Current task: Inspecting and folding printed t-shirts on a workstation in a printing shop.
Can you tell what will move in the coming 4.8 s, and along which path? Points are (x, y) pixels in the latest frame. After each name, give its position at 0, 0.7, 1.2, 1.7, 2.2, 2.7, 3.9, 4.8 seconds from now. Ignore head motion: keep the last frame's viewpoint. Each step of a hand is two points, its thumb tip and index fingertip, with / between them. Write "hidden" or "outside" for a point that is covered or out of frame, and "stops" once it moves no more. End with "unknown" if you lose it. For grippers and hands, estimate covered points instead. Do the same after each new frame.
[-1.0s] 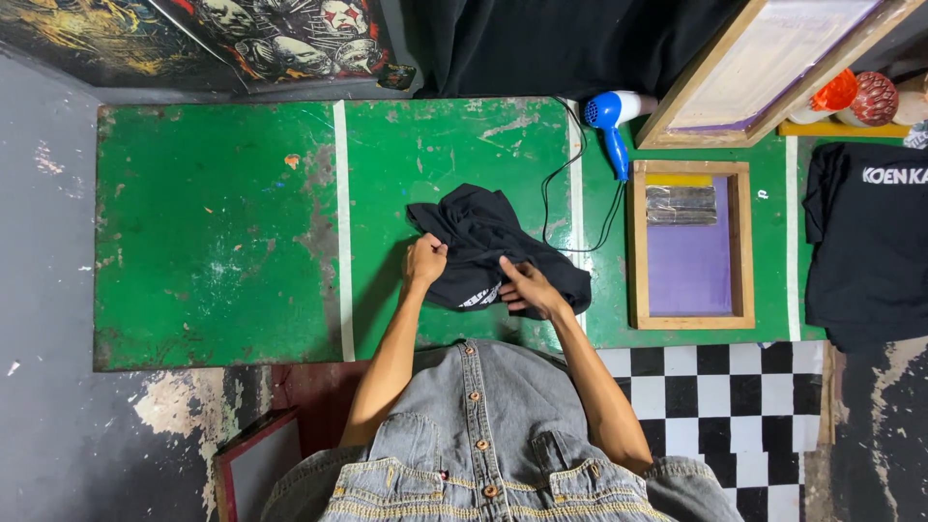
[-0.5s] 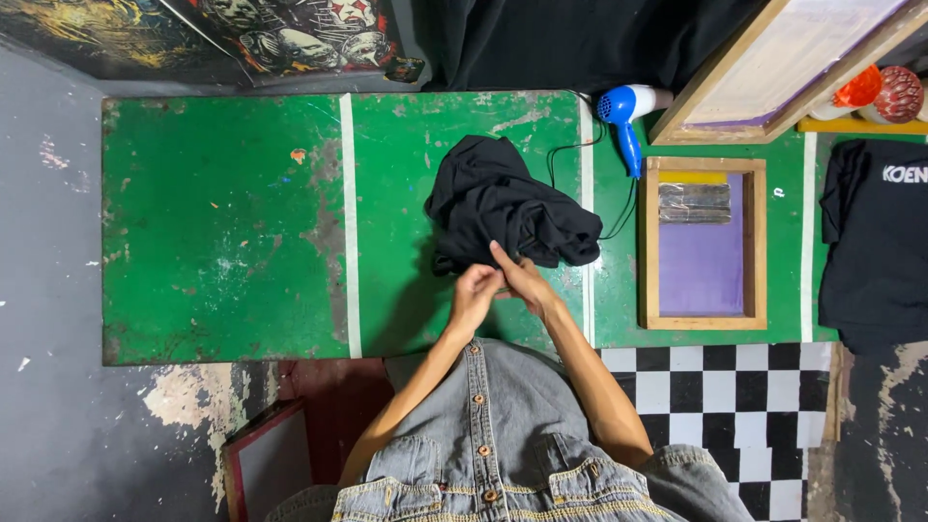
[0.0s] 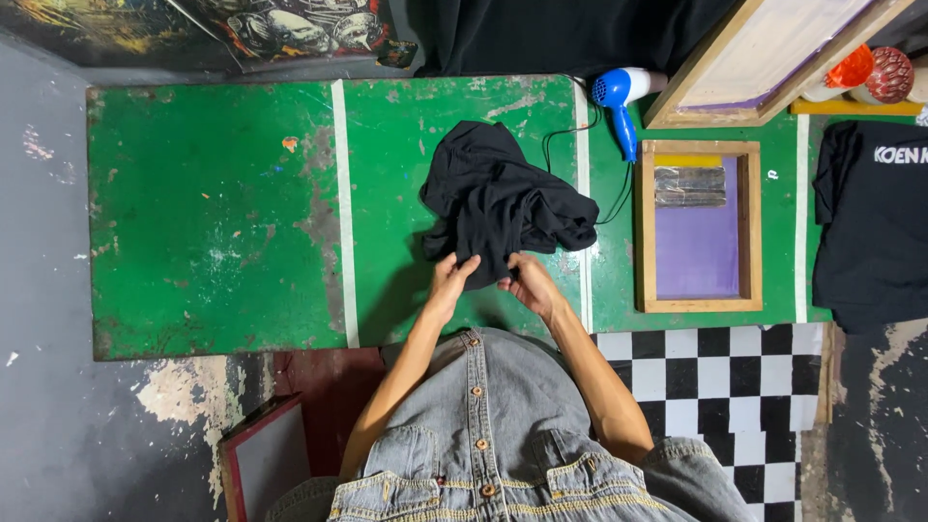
black t-shirt with white print: (500, 203) (498, 201) (496, 202) (493, 221) (495, 221) (483, 244) (497, 219) (491, 212)
left hand: (480, 255)/(473, 249) (455, 257)/(451, 242) (457, 281)/(468, 255) (473, 288)/(469, 292) (462, 269)/(459, 289) (416, 218)/(467, 238) (462, 251)/(457, 239) (452, 246)/(457, 240)
right hand: (504, 263)/(506, 259) (506, 250)/(526, 237) (535, 279)/(522, 252) (525, 266)/(516, 275) (507, 306)/(512, 273) (518, 276)/(509, 275) (577, 206)/(581, 195) (578, 252)/(568, 239)

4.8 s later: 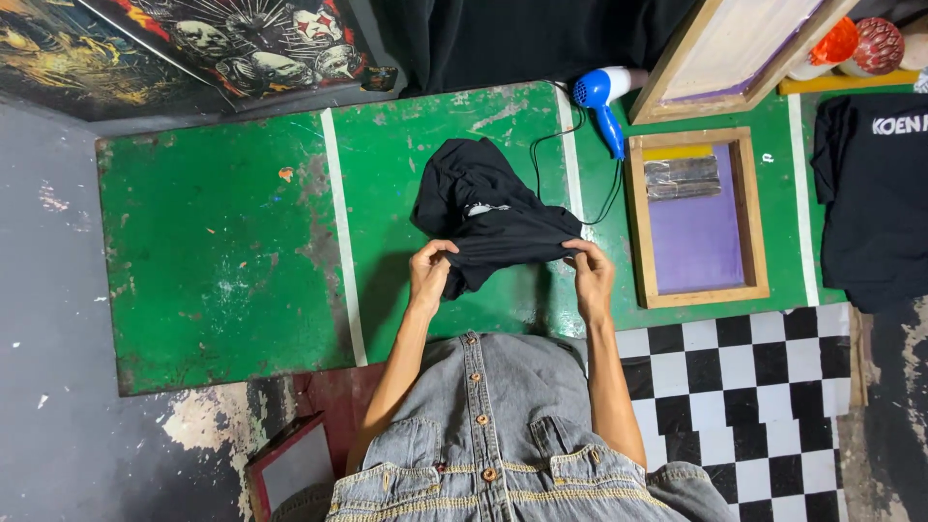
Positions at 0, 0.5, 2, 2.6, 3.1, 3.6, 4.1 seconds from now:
black t-shirt with white print: (487, 220) (492, 228) (491, 237) (529, 266) (532, 285) (501, 317) (496, 354)
left hand: (452, 257)/(456, 250) (483, 283)/(486, 267) (494, 283)/(483, 288) (491, 275)/(506, 252) (512, 329)/(533, 298) (461, 313)/(455, 297) (479, 331)/(462, 354)
right hand: (576, 253)/(565, 242) (537, 267)/(526, 282) (528, 228)/(550, 188) (488, 305)/(510, 311) (534, 281)/(513, 246) (520, 349)/(534, 296) (537, 347)/(535, 358)

